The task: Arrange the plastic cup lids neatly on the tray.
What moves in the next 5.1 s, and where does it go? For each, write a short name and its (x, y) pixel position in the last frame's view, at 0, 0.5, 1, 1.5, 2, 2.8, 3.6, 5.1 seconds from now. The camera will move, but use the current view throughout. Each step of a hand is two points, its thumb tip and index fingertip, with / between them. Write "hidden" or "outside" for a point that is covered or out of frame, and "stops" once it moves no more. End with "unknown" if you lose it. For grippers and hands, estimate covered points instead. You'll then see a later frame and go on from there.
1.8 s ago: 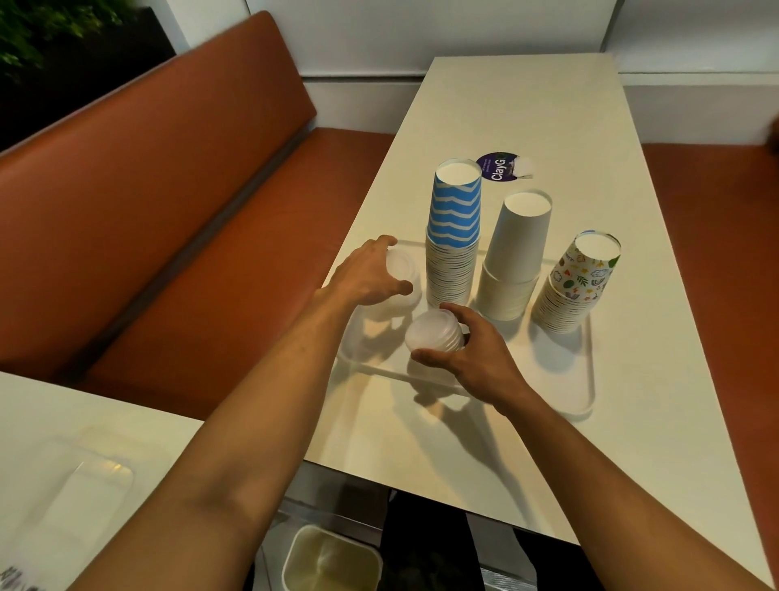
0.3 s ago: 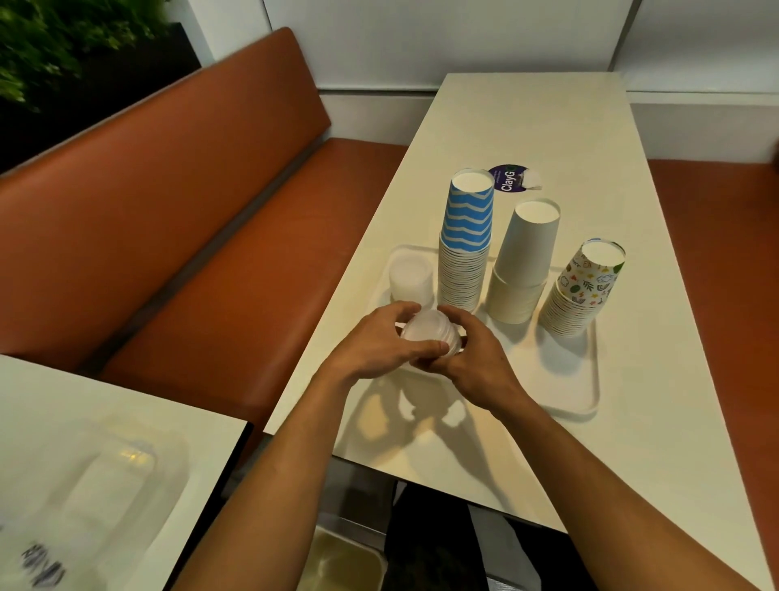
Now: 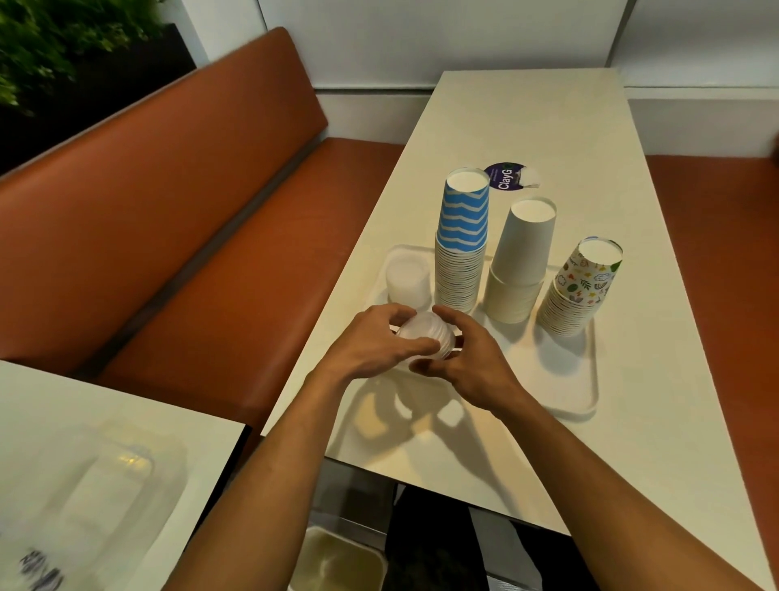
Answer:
small stack of translucent cup lids: (427, 334) (435, 332) (435, 333) (441, 336) (440, 336) (444, 336) (401, 305) (410, 262)
translucent cup lid: (424, 327) (422, 319) (408, 291) (410, 263) (416, 263) (410, 262) (410, 262) hidden
left hand: (437, 343)/(414, 310) (431, 327)/(415, 300) (420, 301)/(397, 276) (423, 284)/(402, 241) (424, 296)/(419, 239) (407, 300)/(408, 228) (391, 306)/(386, 293) (382, 241)/(377, 244)
right hand: (410, 368)/(435, 307) (413, 357)/(441, 295) (417, 355)/(443, 299) (426, 355)/(451, 305) (427, 354)/(448, 305) (428, 355)/(450, 303) (408, 330)/(433, 287) (390, 301)/(418, 279)

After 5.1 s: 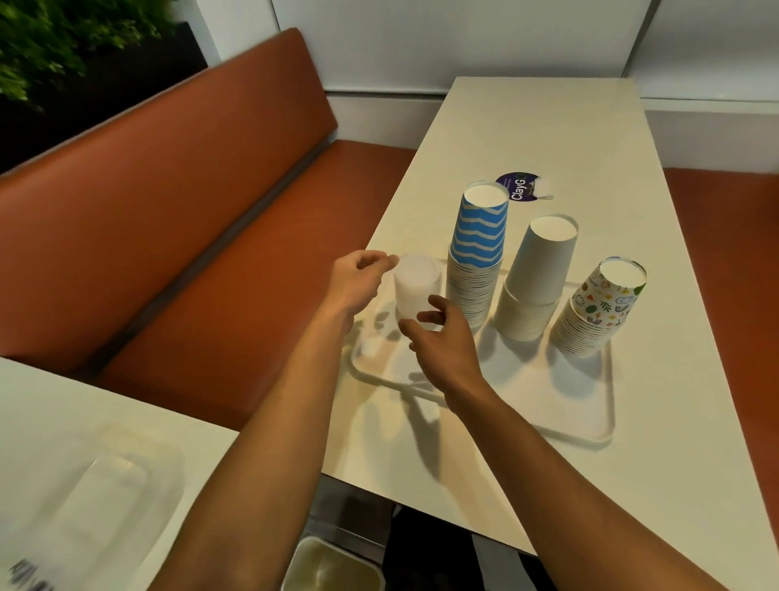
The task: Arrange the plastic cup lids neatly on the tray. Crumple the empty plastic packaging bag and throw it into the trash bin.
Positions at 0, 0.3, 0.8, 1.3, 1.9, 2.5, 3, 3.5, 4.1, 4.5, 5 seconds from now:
wide clear plastic bag: hidden hidden outside outside outside outside outside outside (73, 547) (86, 547) (106, 531)
left hand: (393, 253)/(388, 256) (331, 307)/(331, 299) (138, 569)/(138, 556) outside outside outside outside outside outside outside outside
right hand: (401, 317)/(429, 293) (380, 342)/(379, 324) (167, 533)/(161, 521) outside outside outside outside outside outside outside (91, 536)/(80, 529)

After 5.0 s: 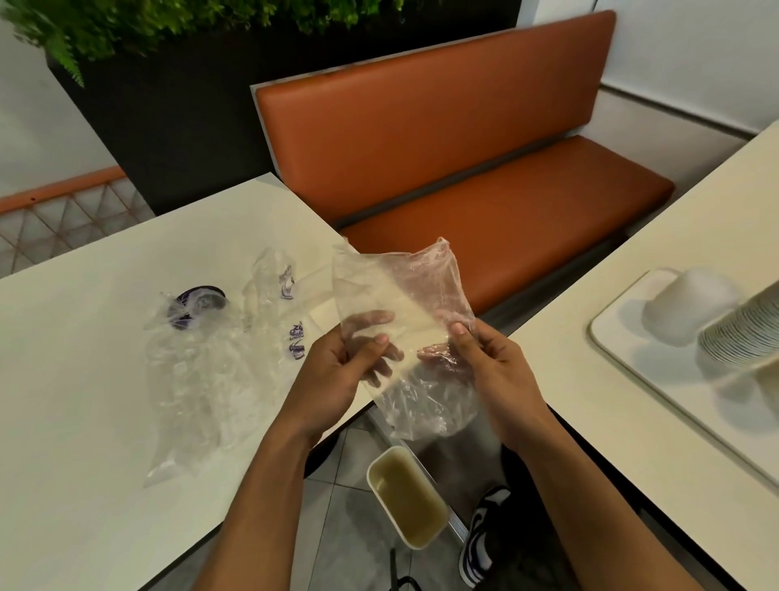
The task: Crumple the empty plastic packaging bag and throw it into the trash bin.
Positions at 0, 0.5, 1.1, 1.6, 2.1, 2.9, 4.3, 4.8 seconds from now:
wide clear plastic bag: (405, 335) (438, 352) (491, 324) (596, 323) (707, 369) (683, 438) (403, 490) (399, 482)
left hand: (382, 337)/(392, 317) (387, 338)/(424, 333) (464, 277)/(456, 267) (603, 295)/(603, 266) (714, 386)/(720, 321) (708, 439)/(683, 404) (406, 506)/(404, 507) unknown
right hand: (457, 327)/(438, 320) (497, 297)/(469, 307) (515, 304)/(511, 289) (621, 326)/(596, 297) (707, 355)/(708, 333) (711, 392)/(684, 386) (427, 489)/(435, 487) (431, 493)/(428, 482)

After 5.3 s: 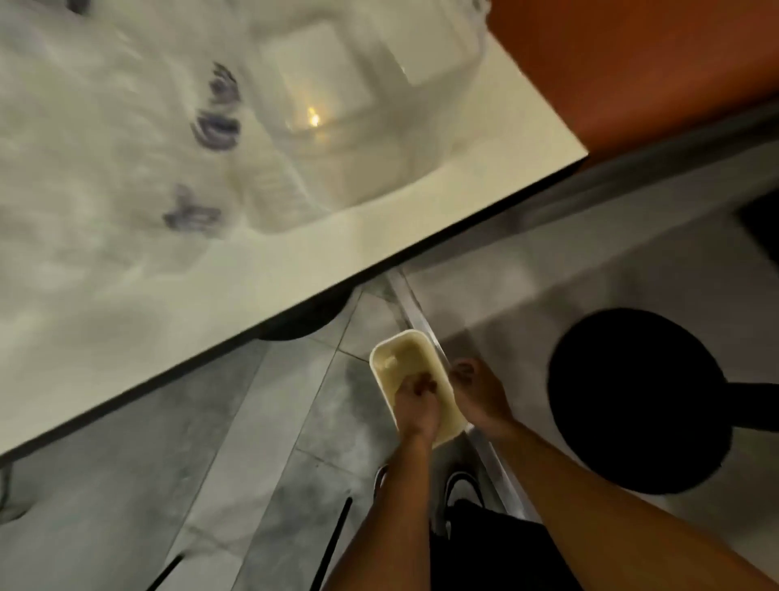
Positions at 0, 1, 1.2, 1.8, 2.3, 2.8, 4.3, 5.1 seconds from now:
plastic cup sleeve with purple print: (195, 122) (195, 122) (195, 122) (195, 122) outside hidden hidden hidden
left hand: (427, 389)/(428, 379) outside outside (21, 52)/(28, 33) unknown
right hand: (454, 377)/(451, 372) (17, 158)/(143, 155) (29, 174)/(162, 151) (85, 146)/(49, 78) unknown

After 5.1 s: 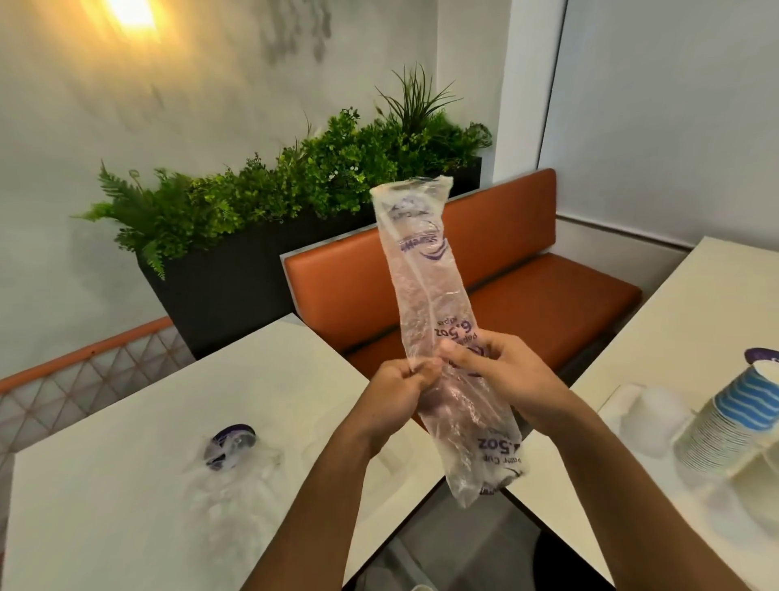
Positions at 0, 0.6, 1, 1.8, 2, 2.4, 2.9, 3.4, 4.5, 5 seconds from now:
plastic cup sleeve with purple print: (441, 335) (453, 365) (477, 364) (490, 389) (507, 410) (527, 440) (486, 487) (432, 562) outside outside
left hand: (437, 355)/(452, 365) (429, 339)/(431, 322) (434, 360)/(457, 355) (480, 381)/(479, 366) (475, 398)/(485, 381) (465, 429)/(506, 425) (475, 449)/(457, 442) (417, 562)/(407, 541) outside outside
right hand: (446, 340)/(435, 348) (472, 340)/(464, 347) (494, 361)/(486, 358) (511, 369)/(494, 355) (529, 407)/(517, 389) (516, 400)/(487, 420) (472, 460)/(463, 443) (429, 500)/(439, 536) outside outside

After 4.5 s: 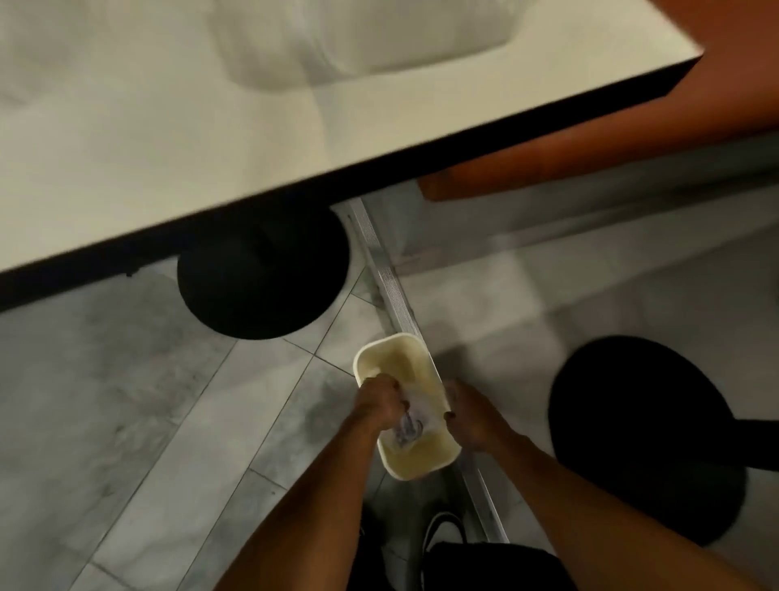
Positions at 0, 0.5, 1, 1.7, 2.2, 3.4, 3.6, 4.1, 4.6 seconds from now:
plastic cup sleeve with purple print: (413, 420) (411, 419) outside outside hidden hidden hidden hidden hidden
left hand: (411, 398)/(400, 393) (420, 387)/(386, 350) (448, 387)/(455, 376) unknown
right hand: (447, 417)/(446, 387) (455, 404)/(453, 381) (541, 441)/(494, 397) unknown

